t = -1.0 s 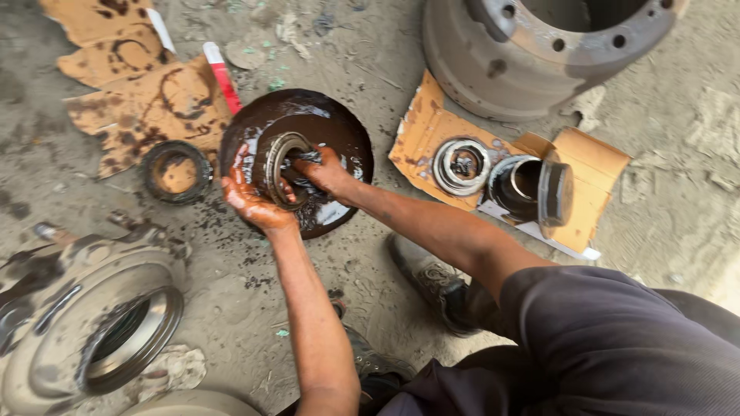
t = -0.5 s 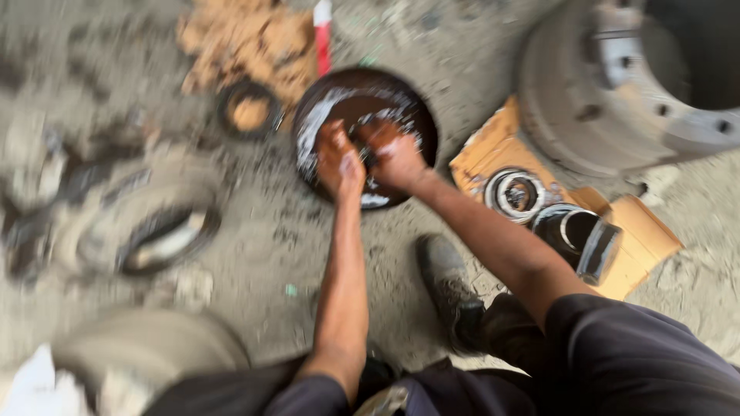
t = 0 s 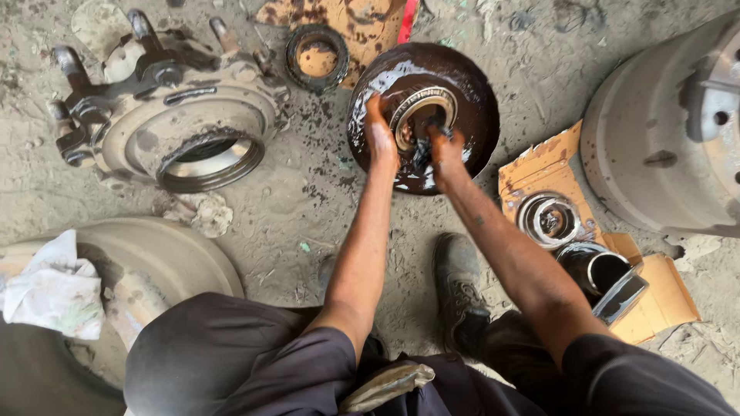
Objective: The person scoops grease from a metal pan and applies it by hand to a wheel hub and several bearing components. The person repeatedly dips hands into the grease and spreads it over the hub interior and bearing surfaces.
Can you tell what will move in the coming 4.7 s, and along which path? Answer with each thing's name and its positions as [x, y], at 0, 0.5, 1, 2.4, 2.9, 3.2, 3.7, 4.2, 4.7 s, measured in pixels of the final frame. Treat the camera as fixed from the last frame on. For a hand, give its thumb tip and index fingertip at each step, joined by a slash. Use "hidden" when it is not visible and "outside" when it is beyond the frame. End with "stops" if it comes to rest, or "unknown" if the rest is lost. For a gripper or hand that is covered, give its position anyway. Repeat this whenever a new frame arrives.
tapered roller bearing: [421, 118] [419, 128] [393, 114] hidden hidden hidden [422, 123] [438, 115] [426, 122]
black oil-soaked rag: [424, 139] [437, 133] [428, 139] [417, 94] [417, 102] [438, 107] [453, 101] [456, 112] [462, 106]
left hand: [369, 93]/[392, 89] [372, 96]/[393, 101] [348, 101]/[367, 100] [390, 117]/[396, 107] [404, 95]/[418, 104] [421, 102]/[429, 106] [408, 126]/[389, 132] [430, 129]/[420, 120] [415, 127]/[401, 108]
right hand: [430, 125]/[443, 124] [424, 129]/[432, 113] [429, 138]/[436, 134] [415, 106]/[431, 93] [418, 108]/[430, 92] [434, 83]/[428, 89] [456, 76]/[444, 79] [447, 95]/[445, 97] [458, 79]/[452, 81]

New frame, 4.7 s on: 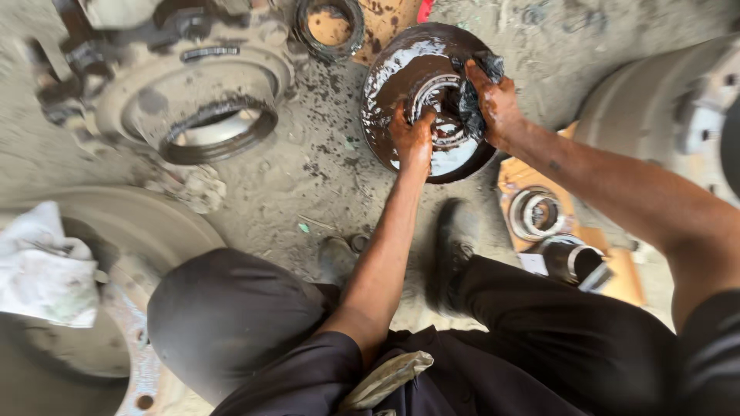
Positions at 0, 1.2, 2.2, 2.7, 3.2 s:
tapered roller bearing: [442, 109] hidden [427, 143] [415, 127] [411, 122]
black oil-soaked rag: [476, 95] [451, 83] [445, 107] [455, 105] [455, 115]
left hand: [431, 114]/[417, 94] [441, 133]/[430, 97] [418, 138]/[415, 128] [402, 124]/[388, 116] [396, 102]/[390, 114]
right hand: [477, 67]/[467, 70] [419, 98]/[427, 95] [431, 102]/[426, 99] [448, 97]/[442, 92] [472, 82]/[456, 84]

